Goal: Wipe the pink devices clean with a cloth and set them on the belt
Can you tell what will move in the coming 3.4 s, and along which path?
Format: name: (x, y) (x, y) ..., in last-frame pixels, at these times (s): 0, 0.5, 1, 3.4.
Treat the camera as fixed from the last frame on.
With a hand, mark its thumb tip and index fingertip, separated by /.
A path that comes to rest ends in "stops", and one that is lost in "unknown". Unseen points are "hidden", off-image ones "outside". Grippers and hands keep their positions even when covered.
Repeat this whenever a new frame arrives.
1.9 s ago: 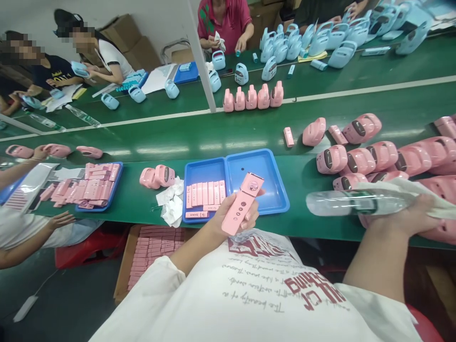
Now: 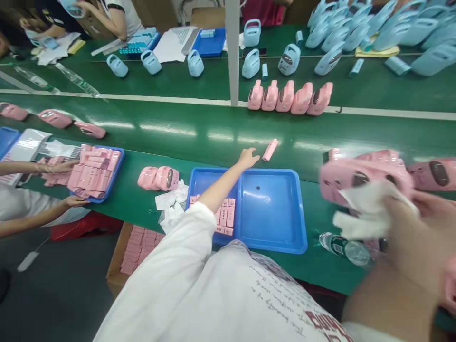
white cloth: (370, 209) (288, 158) (291, 197) (103, 179)
blue plastic tray: (271, 209) (271, 209) (271, 209) (80, 178)
pink toy speaker: (363, 181) (288, 148) stops
pink toy microphone: hidden hidden (233, 213) (129, 234)
left hand: (256, 158)/(254, 151) (234, 216)/(229, 198) (237, 216)/(237, 202) (124, 224)/(125, 226)
right hand: (361, 186)/(369, 179) (289, 149)/(296, 148) (301, 191)/(296, 192) (95, 167)/(103, 168)

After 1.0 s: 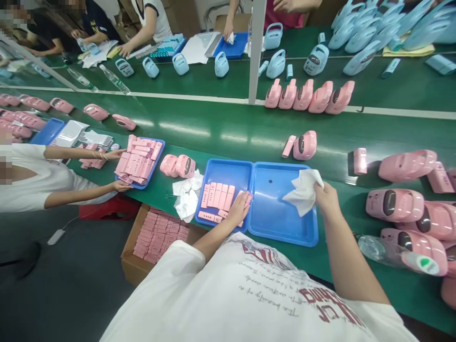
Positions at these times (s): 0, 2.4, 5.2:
white cloth: (304, 191) (130, 163) (360, 225)
blue plastic tray: (282, 202) (114, 160) (118, 161)
pink toy microphone: (244, 202) (128, 213) (317, 234)
left hand: (248, 206)/(249, 193) (145, 203)/(145, 206) (302, 197)/(321, 220)
right hand: (315, 185)/(309, 186) (124, 151)/(130, 153) (400, 227)/(369, 213)

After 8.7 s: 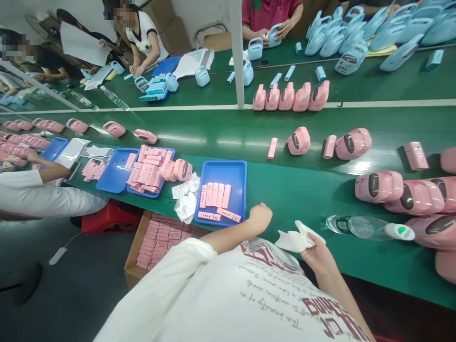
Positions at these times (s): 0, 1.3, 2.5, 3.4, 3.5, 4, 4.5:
white cloth: (296, 237) outside hidden (389, 212) (356, 211) (289, 185) (293, 195)
clear water bottle: (368, 228) (368, 228) hidden (346, 215) stops
pink toy microphone: hidden (261, 202) (269, 214) (278, 212) (278, 213) (289, 213) (273, 218)
left hand: (264, 211)/(264, 210) (254, 200)/(274, 202) (266, 208)/(289, 206) (266, 195)/(286, 229) (264, 189)/(287, 228) (260, 179)/(300, 186) (253, 179)/(300, 199)
right hand: (303, 233)/(302, 226) (448, 231)/outside unknown

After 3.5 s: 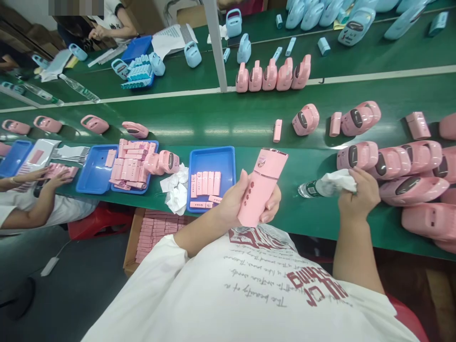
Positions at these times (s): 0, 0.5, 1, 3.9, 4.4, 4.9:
white cloth: (337, 182) (272, 161) (276, 170) (368, 208) (372, 194) hidden
pink toy microphone: (261, 187) (275, 190) (260, 196) (253, 167) (256, 181) (248, 149)
left hand: (245, 165)/(271, 201) (244, 160)/(284, 162) (238, 161)/(285, 175) (237, 143)/(262, 158) (251, 155)/(262, 175) (252, 152)/(248, 145)
right hand: (347, 178)/(343, 173) (294, 166)/(280, 159) (272, 197)/(277, 167) (376, 200)/(373, 204) (367, 172)/(385, 163) unknown

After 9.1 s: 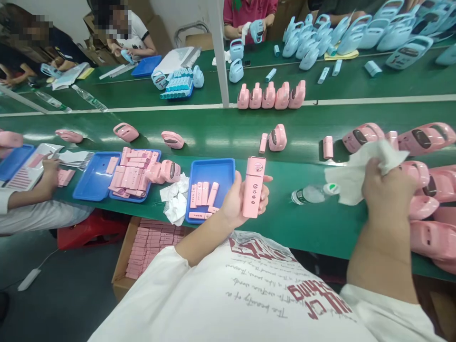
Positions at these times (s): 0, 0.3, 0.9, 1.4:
white cloth: (360, 171) (257, 176) (291, 189) (286, 203)
pink toy microphone: (253, 187) (262, 196) (253, 173) (251, 168)
left hand: (236, 168)/(271, 179) (242, 165)/(270, 165) (244, 159)/(262, 162) (227, 153)/(260, 157)
right hand: (364, 163)/(360, 174) (264, 187)/(255, 166) (312, 175)/(304, 174) (290, 198)/(276, 189)

